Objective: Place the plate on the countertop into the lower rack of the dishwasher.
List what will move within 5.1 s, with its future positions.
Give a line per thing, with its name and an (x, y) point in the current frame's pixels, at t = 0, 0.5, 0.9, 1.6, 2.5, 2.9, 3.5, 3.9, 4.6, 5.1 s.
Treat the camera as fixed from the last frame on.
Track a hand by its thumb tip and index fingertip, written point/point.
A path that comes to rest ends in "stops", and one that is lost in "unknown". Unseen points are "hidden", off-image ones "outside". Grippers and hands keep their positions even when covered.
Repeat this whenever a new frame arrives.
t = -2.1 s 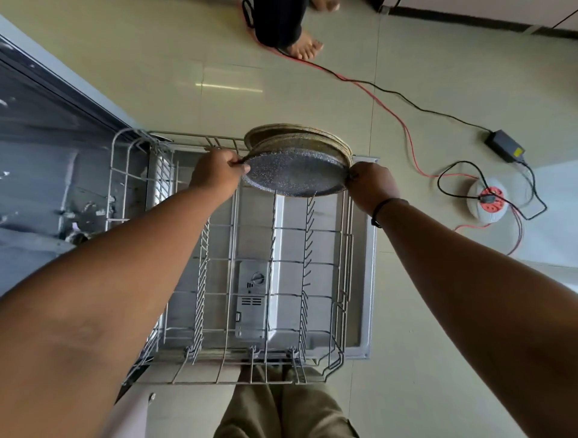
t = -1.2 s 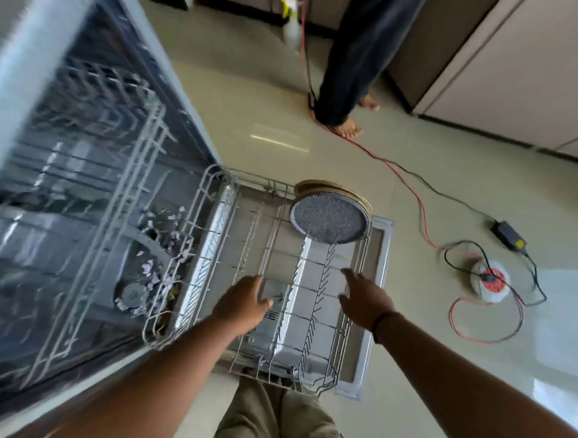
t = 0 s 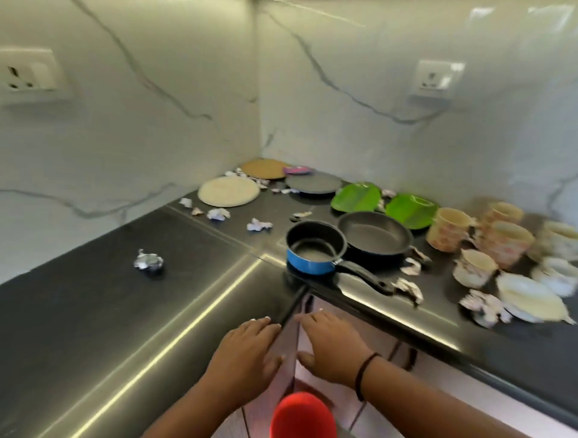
cream round plate: (228, 191) (228, 191) (228, 191) (231, 190) (273, 161) (429, 210) outside hidden hidden outside
left hand: (286, 354)/(284, 322) (249, 244)/(238, 227) (220, 203)/(209, 194) (209, 182)/(203, 188) (235, 166)/(237, 164) (372, 199)/(376, 200) outside unknown
right hand: (294, 348)/(293, 310) (255, 224)/(255, 207) (257, 185)/(262, 190) (248, 180)/(254, 184) (305, 161)/(305, 157) (490, 214)/(485, 213) unknown

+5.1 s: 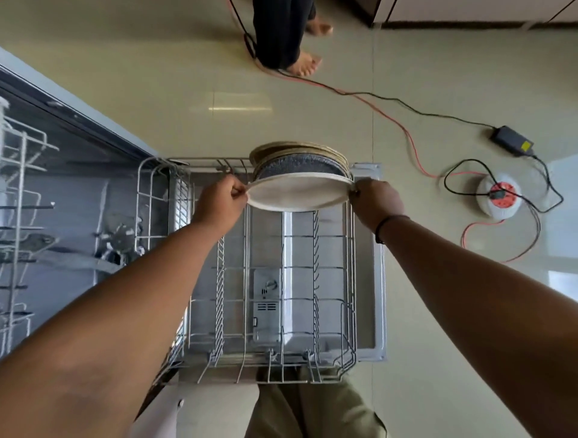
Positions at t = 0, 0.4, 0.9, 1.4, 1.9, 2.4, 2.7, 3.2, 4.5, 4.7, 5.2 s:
cream round plate: (299, 191) (290, 185) (301, 190) (302, 198) (297, 208) stops
left hand: (246, 196)/(243, 194) (238, 189)/(235, 186) (250, 188)/(246, 185) (269, 204)/(259, 188) (259, 307)/(234, 270) outside outside unknown
right hand: (356, 188)/(354, 195) (342, 178)/(345, 190) (354, 191)/(356, 199) (350, 212)/(347, 195) (333, 283)/(333, 241) outside/(207, 392) outside unknown

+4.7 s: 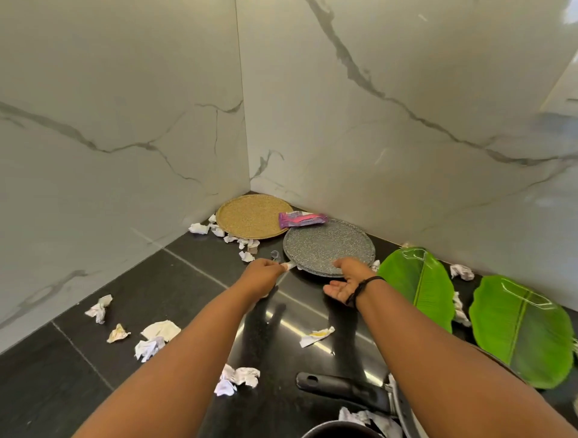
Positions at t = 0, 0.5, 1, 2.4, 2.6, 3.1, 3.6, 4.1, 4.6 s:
gray speckled plate: (329, 247) (344, 240) (427, 258) hidden hidden hidden hidden hidden hidden
left hand: (287, 265)/(284, 274) (291, 253)/(291, 257) (350, 235)/(355, 240) unknown
right hand: (331, 264)/(334, 272) (366, 240)/(365, 239) (521, 262)/(521, 270) unknown

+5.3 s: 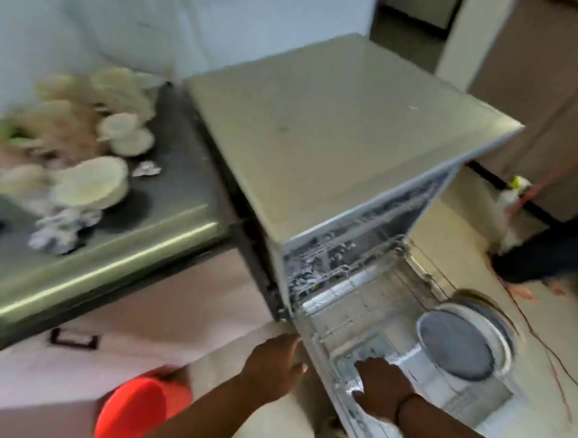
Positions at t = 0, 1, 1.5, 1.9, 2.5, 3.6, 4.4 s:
tan speckled plate: hidden outside outside outside outside outside (561, 195)
left hand: (305, 359)/(301, 326) outside outside outside outside outside (429, 168)/(445, 156)
right hand: (341, 384)/(354, 361) outside outside outside outside outside outside

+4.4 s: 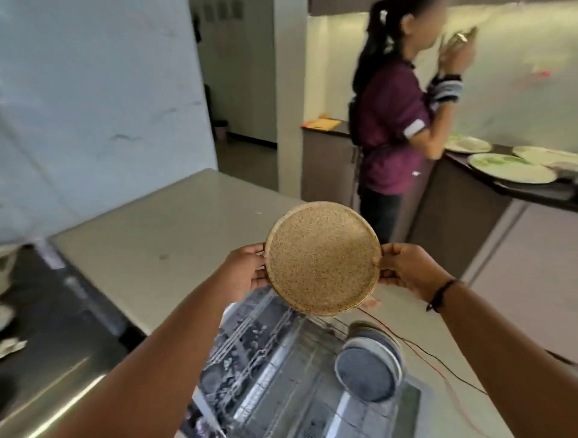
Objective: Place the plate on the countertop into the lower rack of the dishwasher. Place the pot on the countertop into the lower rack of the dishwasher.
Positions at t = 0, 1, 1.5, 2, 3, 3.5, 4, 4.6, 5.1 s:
tan speckled plate: (322, 258) (381, 350) (368, 367) (368, 377) stops
left hand: (266, 261)/(274, 250) (350, 336)/(348, 335) (339, 355)/(336, 356) (344, 367)/(342, 363) outside unknown
right hand: (374, 261)/(369, 257) (421, 372)/(415, 374) (404, 386)/(401, 390) (401, 397)/(396, 393) outside unknown

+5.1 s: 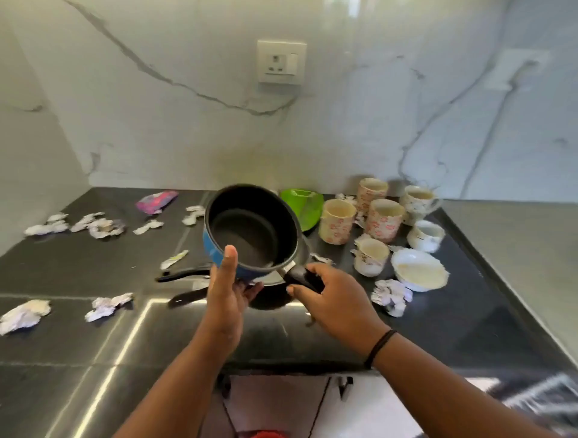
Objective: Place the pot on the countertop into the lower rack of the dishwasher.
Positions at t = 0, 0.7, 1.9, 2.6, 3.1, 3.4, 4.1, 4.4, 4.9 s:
blue saucepan with black handle: (251, 231) outside outside outside outside outside outside outside outside
left hand: (237, 248)/(242, 243) outside outside outside outside outside outside outside outside
right hand: (287, 284)/(295, 271) outside outside outside outside outside outside outside outside

